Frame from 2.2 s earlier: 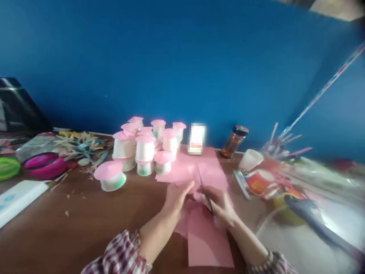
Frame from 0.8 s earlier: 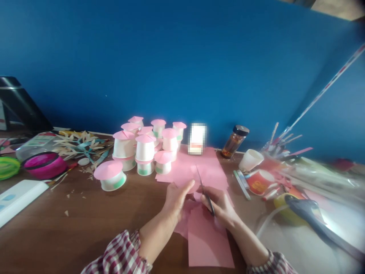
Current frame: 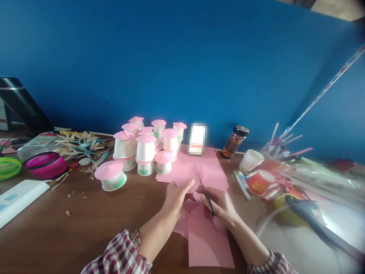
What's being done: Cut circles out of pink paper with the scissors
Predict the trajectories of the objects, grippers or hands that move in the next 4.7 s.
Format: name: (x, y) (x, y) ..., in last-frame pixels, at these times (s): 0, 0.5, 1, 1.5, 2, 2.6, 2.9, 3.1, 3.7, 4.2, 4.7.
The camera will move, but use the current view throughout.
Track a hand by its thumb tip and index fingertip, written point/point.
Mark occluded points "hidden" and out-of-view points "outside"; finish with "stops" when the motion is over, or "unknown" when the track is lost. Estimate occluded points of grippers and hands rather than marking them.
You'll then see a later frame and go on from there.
black-handled scissors: (205, 193) (205, 192) (205, 193) (205, 192) (214, 185) (214, 187) (217, 187) (215, 186) (204, 192) stops
small pink paper piece: (192, 180) (193, 179) (192, 180) (191, 178) (195, 180) (198, 183) (199, 182) (199, 181) (191, 176) stops
left hand: (196, 178)/(193, 185) (199, 179)/(193, 186) (197, 179)/(193, 185) (196, 178)/(192, 182) (201, 184)/(199, 184) (204, 185)/(203, 186) (206, 187)/(204, 187) (206, 186)/(204, 187) (192, 177)/(190, 178) stops
right hand: (201, 195)/(196, 193) (201, 196)/(196, 192) (201, 195)/(197, 193) (201, 193)/(196, 194) (206, 187)/(206, 179) (204, 192)/(209, 187) (206, 190)/(210, 185) (205, 190)/(207, 178) (199, 195)/(195, 193) stops

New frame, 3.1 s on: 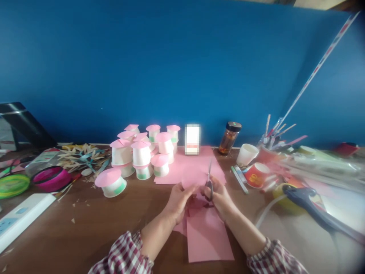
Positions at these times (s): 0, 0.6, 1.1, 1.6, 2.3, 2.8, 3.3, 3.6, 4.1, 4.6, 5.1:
black-handled scissors: (210, 183) (198, 189) stops
small pink paper piece: (194, 180) (186, 175) (185, 176) stops
left hand: (200, 183)/(199, 185) (186, 176)/(185, 178) (188, 176)/(186, 176) (188, 176)/(186, 176) (189, 177)/(186, 177) (189, 176)/(184, 179) (189, 176)/(184, 179) (189, 177)/(184, 179) (189, 176)/(183, 181) (188, 176)/(185, 178) (190, 177)/(187, 179)
right hand: (200, 188)/(202, 176) (193, 193)/(191, 191) stops

